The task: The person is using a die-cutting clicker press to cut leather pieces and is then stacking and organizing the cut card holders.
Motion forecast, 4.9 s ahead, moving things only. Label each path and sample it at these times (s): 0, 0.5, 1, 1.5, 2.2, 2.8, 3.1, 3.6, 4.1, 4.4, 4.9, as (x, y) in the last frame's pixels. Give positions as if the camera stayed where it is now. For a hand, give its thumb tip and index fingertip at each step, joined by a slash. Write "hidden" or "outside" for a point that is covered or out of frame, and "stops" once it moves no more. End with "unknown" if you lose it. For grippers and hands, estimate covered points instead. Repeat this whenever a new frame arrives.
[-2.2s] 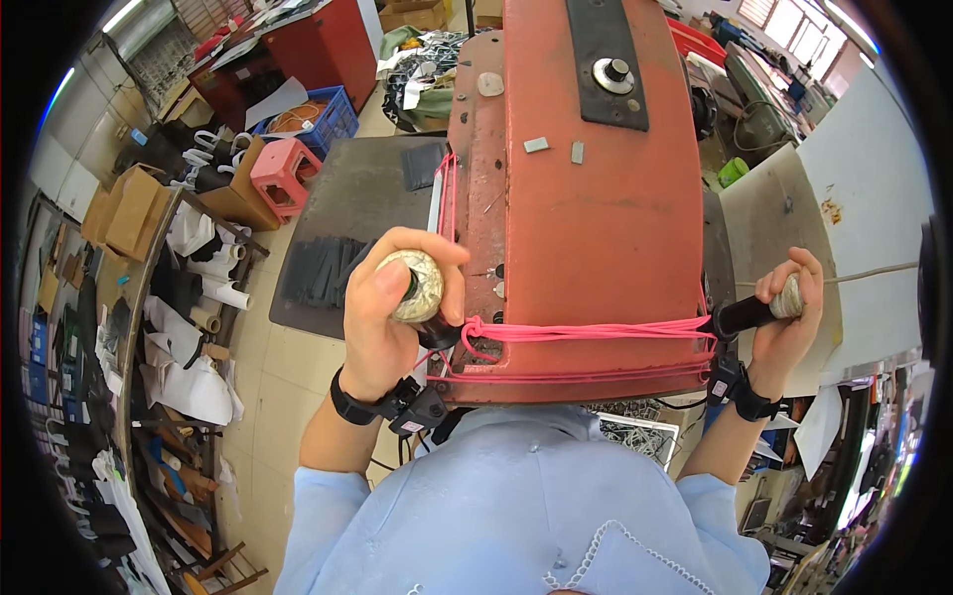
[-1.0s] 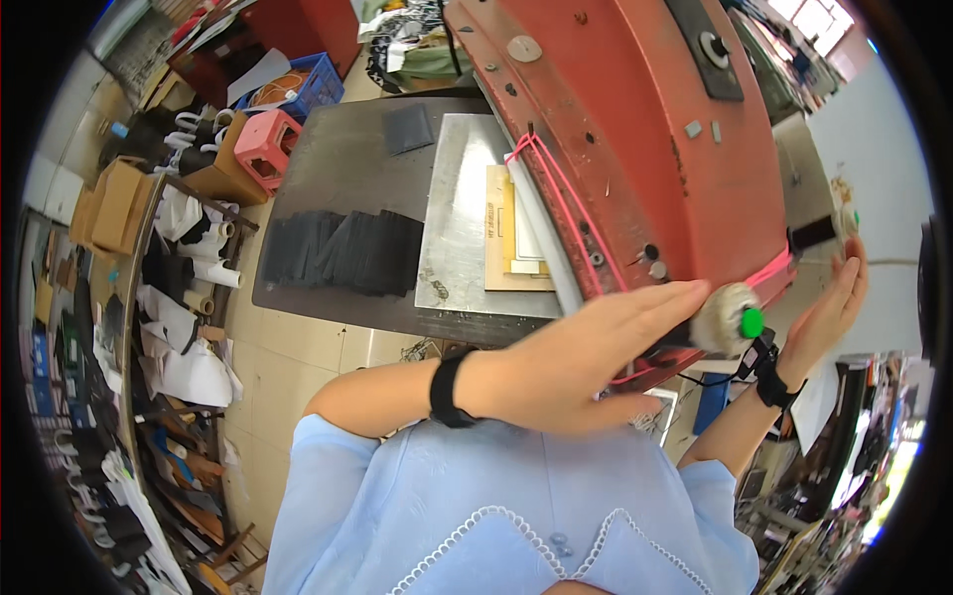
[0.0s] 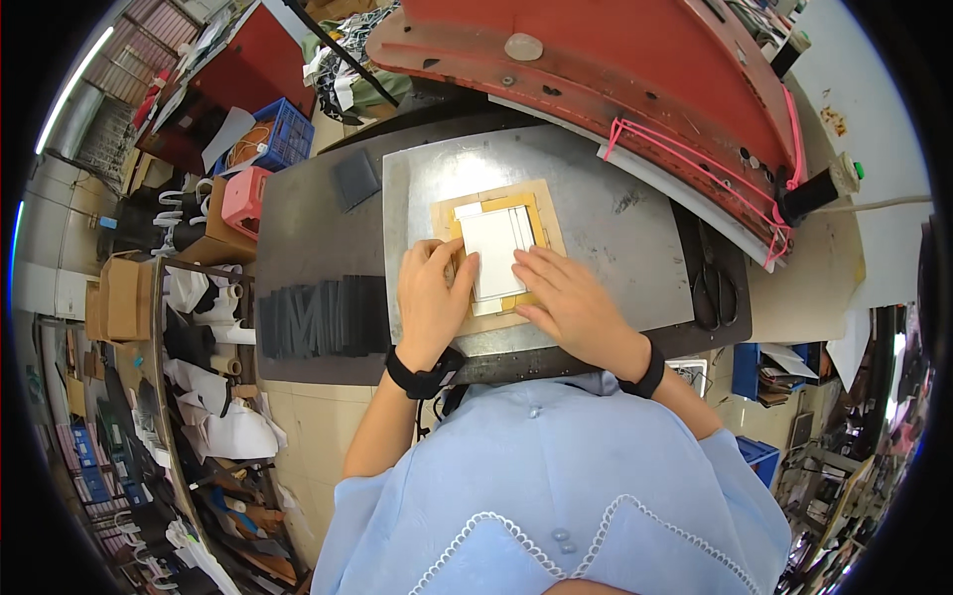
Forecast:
black card holder with white back: (497, 253) (502, 253) (532, 293) (564, 233) (530, 265) (534, 271) (527, 282) (521, 335) (522, 348) stops
thin rectangular leather offcut: hidden hidden (462, 316) (527, 377) stops
left hand: (474, 261)/(457, 247) (484, 257)/(465, 225) (498, 322)/(509, 316) (447, 318)/(456, 285) (493, 272)/(490, 256) (486, 274)/(486, 268) (480, 281)/(481, 283) (481, 335)/(457, 318) (487, 352)/(478, 344) (485, 349)/(471, 351) (487, 348)/(472, 351)
right hand: (523, 312)/(519, 269) (531, 305)/(529, 267) (572, 282)/(555, 272) (586, 265)/(584, 243) (590, 251)/(580, 239) (581, 252)/(572, 241) (569, 260)/(562, 253) (557, 318)/(554, 301) (565, 349)/(555, 323) stops

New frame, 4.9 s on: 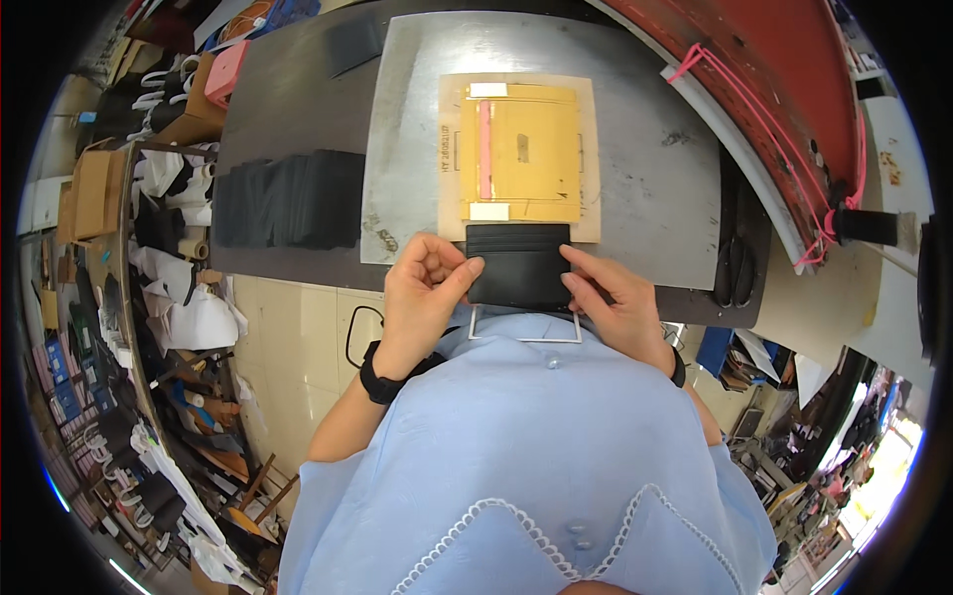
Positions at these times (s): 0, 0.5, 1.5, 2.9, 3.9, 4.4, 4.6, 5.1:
black card holder with white back: (518, 265) (448, 228) hidden hidden hidden hidden hidden hidden
thin rectangular leather offcut: (526, 323) (511, 322) (723, 391) hidden hidden hidden hidden hidden
stack of black card holders: (289, 201) (289, 201) (289, 201) (281, 199) (282, 195) (278, 212) (276, 218) (284, 252)
left hand: (477, 262)/(458, 263) (397, 247)/(379, 208) (326, 207)/(310, 191) (251, 201)/(228, 195) (245, 216)/(240, 173) (267, 228)/(247, 176) (260, 210)/(258, 176) (250, 235)/(257, 209)
right hand: (569, 283)/(563, 249) (566, 321)/(552, 310) (741, 391)/(738, 385) (327, 247)/(332, 185) (322, 252)/(317, 141) (322, 256)/(299, 154) (310, 267)/(290, 169) (304, 296)/(289, 189)

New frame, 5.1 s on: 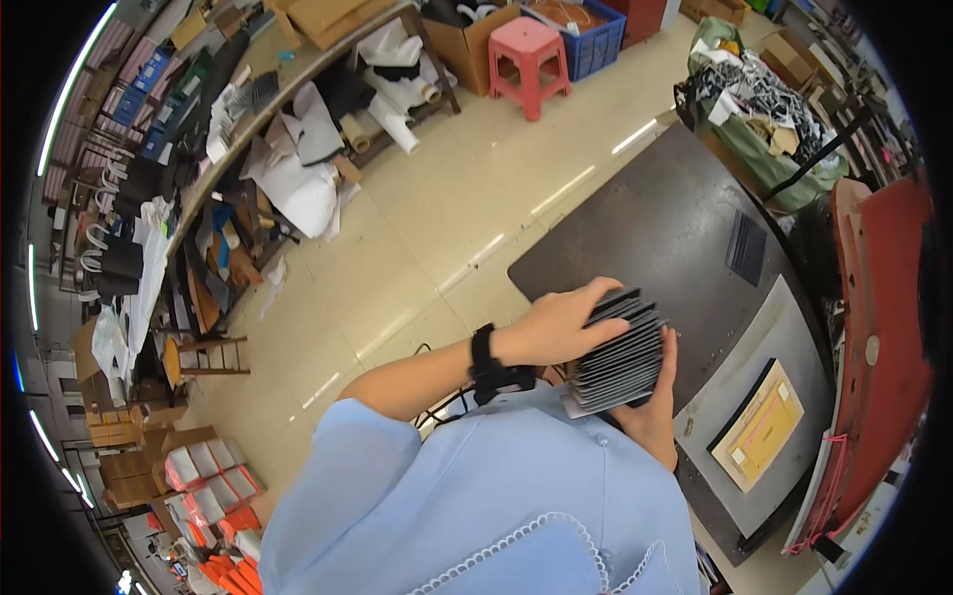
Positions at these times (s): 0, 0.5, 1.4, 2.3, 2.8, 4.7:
stack of black card holders: (615, 354) (524, 397) (332, 275) (242, 138) (237, 60) (271, 61)
left hand: (623, 326)/(618, 291) (509, 383)/(498, 351) (332, 275)/(334, 263) (240, 141)/(241, 147) (236, 59)/(242, 62) (261, 85)/(251, 88)
right hand: (593, 395)/(670, 326) (546, 449)/(551, 357) (357, 307)/(333, 247) (253, 145)/(245, 123) (239, 68)/(246, 48) (269, 58)/(272, 53)

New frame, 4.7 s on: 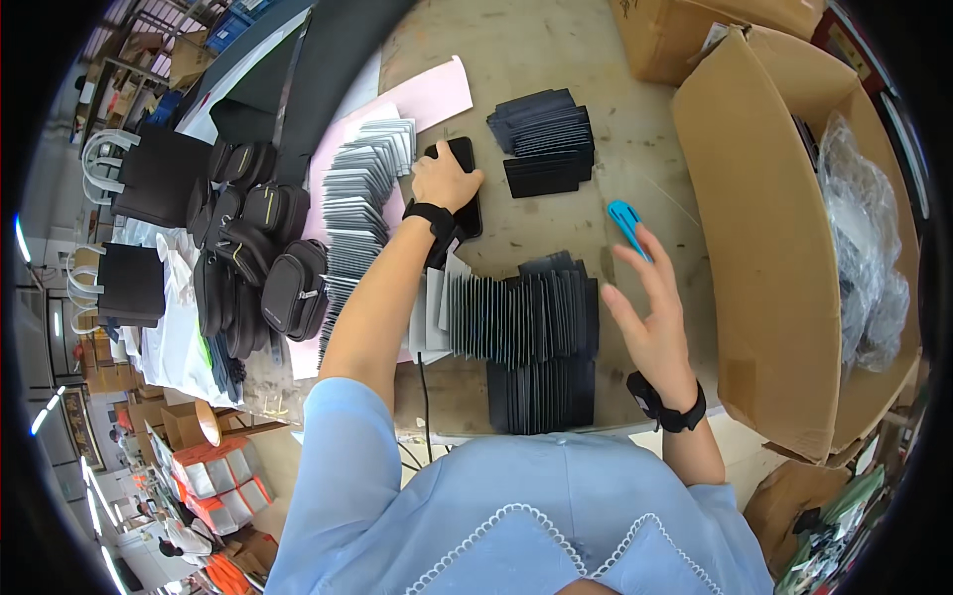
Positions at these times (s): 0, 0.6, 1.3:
left hand: (477, 175)/(441, 151) (411, 156)/(391, 146) (409, 162)/(400, 150)
right hand: (609, 288)/(619, 249) (611, 353)/(616, 327) (626, 346)/(623, 325)

